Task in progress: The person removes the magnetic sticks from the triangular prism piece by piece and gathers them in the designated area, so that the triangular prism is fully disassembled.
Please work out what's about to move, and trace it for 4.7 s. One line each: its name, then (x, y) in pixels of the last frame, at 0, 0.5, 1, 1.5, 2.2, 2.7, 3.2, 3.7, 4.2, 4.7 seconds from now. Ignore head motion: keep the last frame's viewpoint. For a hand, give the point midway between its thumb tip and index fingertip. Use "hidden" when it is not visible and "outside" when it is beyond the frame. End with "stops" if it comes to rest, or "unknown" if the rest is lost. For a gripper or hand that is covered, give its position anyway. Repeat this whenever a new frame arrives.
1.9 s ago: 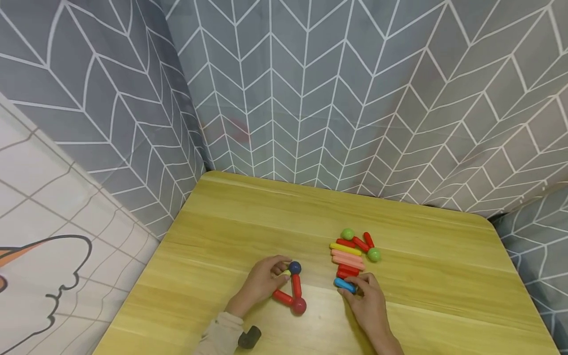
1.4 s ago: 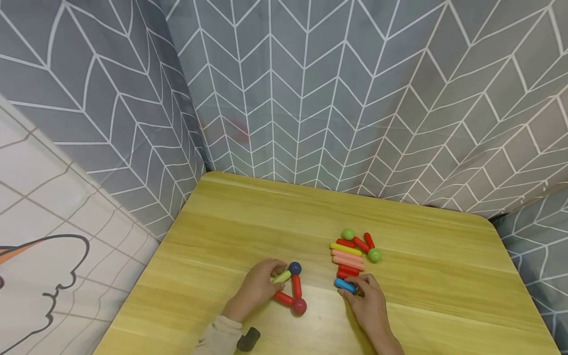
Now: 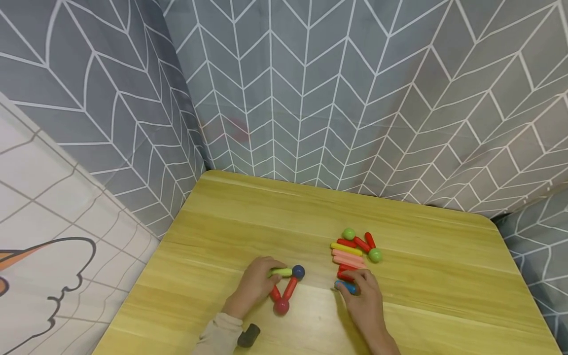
dark blue magnetic ball: (298, 272) (300, 274) (300, 277) (300, 277) (303, 276) (303, 275) (303, 275) (307, 275) (334, 251) (357, 234)
red magnetic ball: (281, 307) (279, 306) (278, 307) (275, 305) (275, 303) (275, 303) (274, 306) (267, 305) stops
red magnetic stick: (275, 294) (276, 294) (275, 295) (275, 293) (274, 285) (275, 286) (274, 288) (272, 282) (271, 276) (271, 276)
right hand: (336, 282) (305, 279) (293, 281) (292, 280) (293, 280) (290, 278) (292, 278) (295, 278) (328, 252) (354, 233)

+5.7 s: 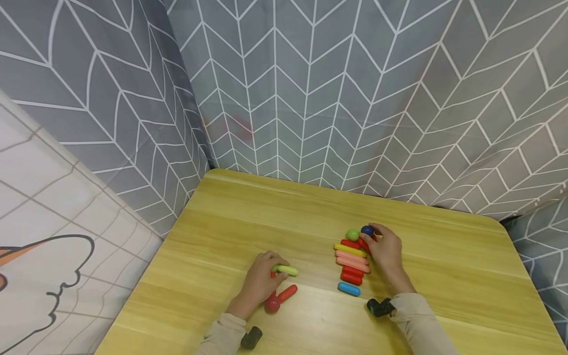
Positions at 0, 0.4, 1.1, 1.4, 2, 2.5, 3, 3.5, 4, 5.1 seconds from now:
light green magnetic stick: (288, 270) (287, 269) (286, 269) (287, 269) (287, 269) (287, 270) (288, 268) (288, 267) (289, 267) (320, 261)
right hand: (365, 229) (364, 230) (358, 230) (337, 237) (299, 265) (282, 274) (280, 271) (275, 269) (276, 269) (314, 261)

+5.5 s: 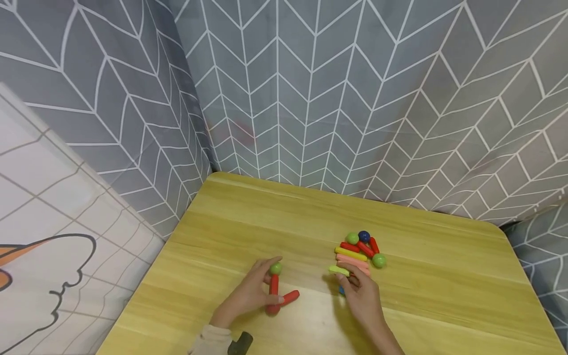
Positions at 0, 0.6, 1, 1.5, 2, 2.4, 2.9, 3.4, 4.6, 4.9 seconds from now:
light green magnetic stick: (339, 270) (354, 297) (352, 303) (349, 295) (350, 289) stops
red magnetic ball: (272, 309) (272, 306) (274, 305) (275, 304) (276, 302) (276, 299) (276, 298) (277, 300) (276, 296) (275, 295)
green magnetic ball: (276, 268) (280, 269) (281, 269) (282, 268) (284, 266) (285, 265) stops
left hand: (281, 279) (283, 292) (286, 298) (285, 298) (284, 305) (284, 303) (284, 300) stops
right hand: (335, 271) (354, 298) (353, 304) (352, 298) (353, 293) (346, 292) (307, 292) (289, 296) (280, 300) (278, 299)

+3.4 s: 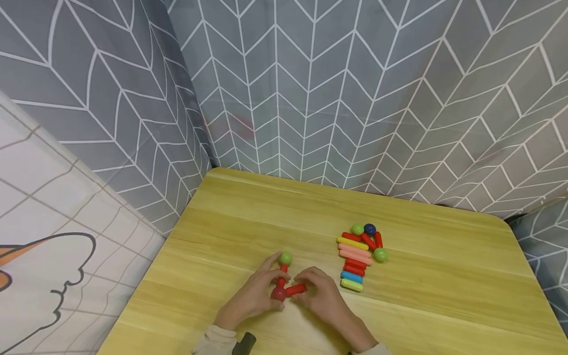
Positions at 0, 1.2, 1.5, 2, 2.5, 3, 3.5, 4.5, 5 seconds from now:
red magnetic ball: (278, 295) (277, 292) (276, 290) (277, 290) (277, 291) (276, 291) (277, 291) (274, 283) (273, 279)
red magnetic stick: (296, 290) (294, 291) (294, 290) (295, 291) (295, 291) (295, 292) (307, 286) (348, 291) (353, 295)
left hand: (285, 295) (285, 295) (284, 292) (284, 292) (284, 292) (284, 293) (284, 292) (279, 277) (279, 275)
right hand: (290, 291) (281, 296) (279, 294) (279, 293) (279, 295) (279, 296) (293, 287) (344, 293) (351, 298)

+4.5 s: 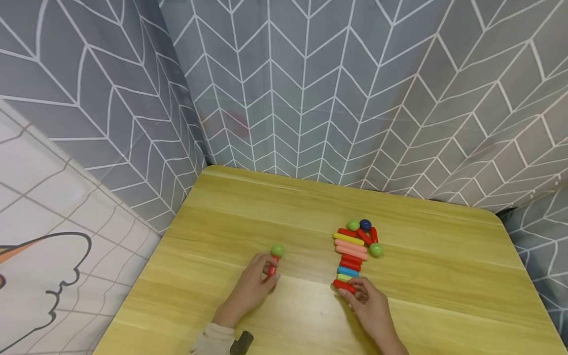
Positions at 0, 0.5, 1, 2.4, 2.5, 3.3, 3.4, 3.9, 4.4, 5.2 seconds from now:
red magnetic stick: (273, 267) (275, 266) (281, 269) (284, 277) stops
green magnetic ball: (277, 250) (280, 252) (294, 260) (300, 276) stops
right hand: (341, 288) (347, 293) (351, 291) (341, 284) (333, 283) (298, 279) (296, 279) (290, 278) stops

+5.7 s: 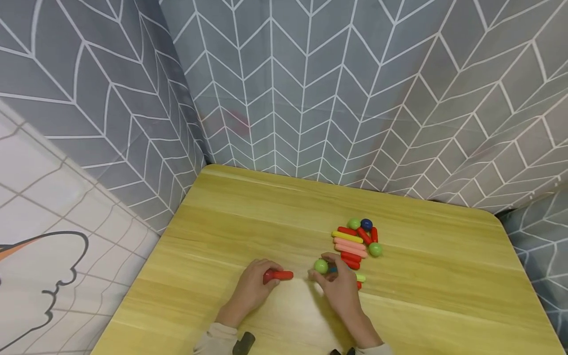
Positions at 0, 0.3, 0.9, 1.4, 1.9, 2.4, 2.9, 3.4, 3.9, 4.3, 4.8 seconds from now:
red magnetic ball: (269, 275) (269, 275) (267, 277) (268, 278) (267, 277) (268, 277) (273, 280) (286, 289) (290, 288) (292, 287) (303, 283)
red magnetic stick: (283, 275) (283, 275) (283, 278) (284, 277) (284, 275) (284, 277) (290, 280) (303, 290) (308, 290) (311, 291) (324, 288)
green magnetic ball: (320, 266) (347, 263) (371, 265) (369, 266) stops
left hand: (279, 278) (279, 278) (277, 281) (276, 282) (277, 281) (277, 281) (283, 284) (296, 294) (299, 295) (302, 294) (311, 288)
right hand: (314, 266) (341, 262) (369, 264) (365, 264) (365, 264) (362, 262) (315, 281) (296, 291) (299, 293) (301, 292) (312, 288)

